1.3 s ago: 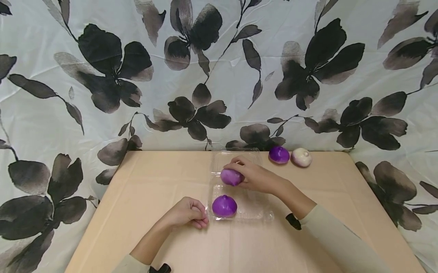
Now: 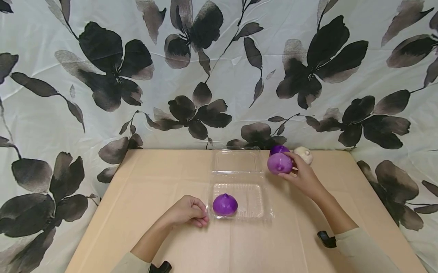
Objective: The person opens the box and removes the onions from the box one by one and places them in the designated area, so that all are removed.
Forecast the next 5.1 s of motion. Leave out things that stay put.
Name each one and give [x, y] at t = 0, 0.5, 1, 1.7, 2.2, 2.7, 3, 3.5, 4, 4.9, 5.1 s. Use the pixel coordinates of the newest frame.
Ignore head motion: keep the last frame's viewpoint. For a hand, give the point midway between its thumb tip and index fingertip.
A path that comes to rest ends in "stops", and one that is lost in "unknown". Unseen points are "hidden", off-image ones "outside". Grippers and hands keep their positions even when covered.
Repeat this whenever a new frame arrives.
light purple onion: [279, 164] [283, 171] stops
right hand: [281, 164] [286, 170] [287, 172] [289, 169] [288, 170] [288, 170] [288, 171] [289, 170] [292, 168] [251, 183] [241, 188]

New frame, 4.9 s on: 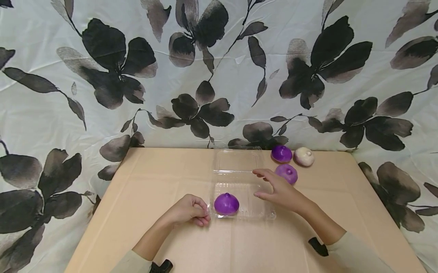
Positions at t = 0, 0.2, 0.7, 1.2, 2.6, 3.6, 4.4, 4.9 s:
dark purple onion: [227, 204] [227, 204] [227, 204] [225, 204] [235, 197] [283, 171] [317, 168] [313, 173]
right hand: [253, 183] [243, 188] [226, 197] [224, 202] [234, 196] [284, 171] [320, 168] [316, 172]

